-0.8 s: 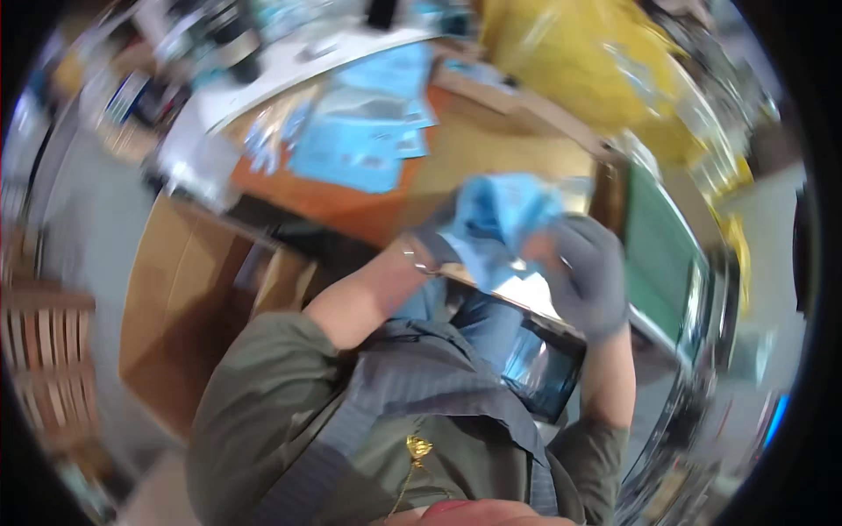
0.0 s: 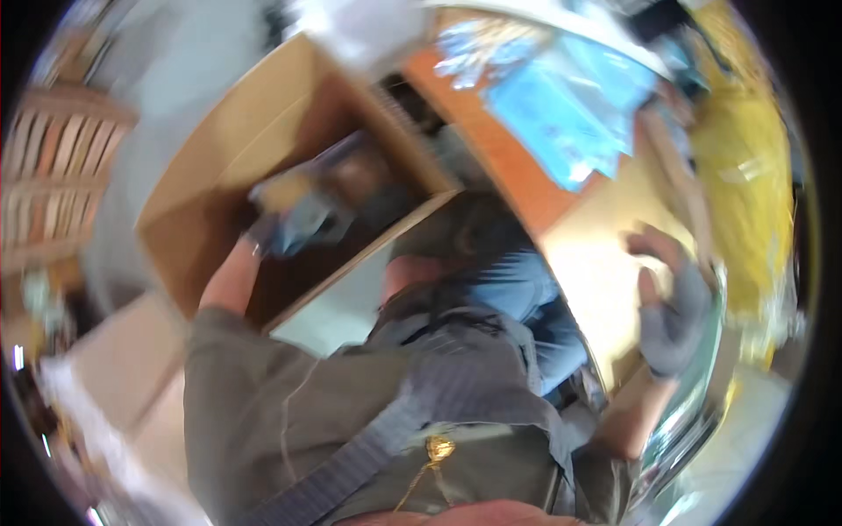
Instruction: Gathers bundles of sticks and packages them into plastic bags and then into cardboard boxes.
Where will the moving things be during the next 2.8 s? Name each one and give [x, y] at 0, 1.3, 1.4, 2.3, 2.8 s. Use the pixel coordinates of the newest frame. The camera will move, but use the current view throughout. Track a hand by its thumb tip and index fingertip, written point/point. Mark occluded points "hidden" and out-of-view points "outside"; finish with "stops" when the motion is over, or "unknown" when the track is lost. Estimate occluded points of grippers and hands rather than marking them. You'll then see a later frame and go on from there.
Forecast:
left hand: [280, 208]/[291, 212] [595, 193]/[593, 179] [597, 209]/[596, 193] [604, 217]/[614, 190] [603, 219]/[612, 191]
right hand: [644, 269]/[645, 229] [682, 298]/[679, 287] [658, 294]/[662, 285] [579, 267]/[601, 265] [578, 271]/[598, 267]

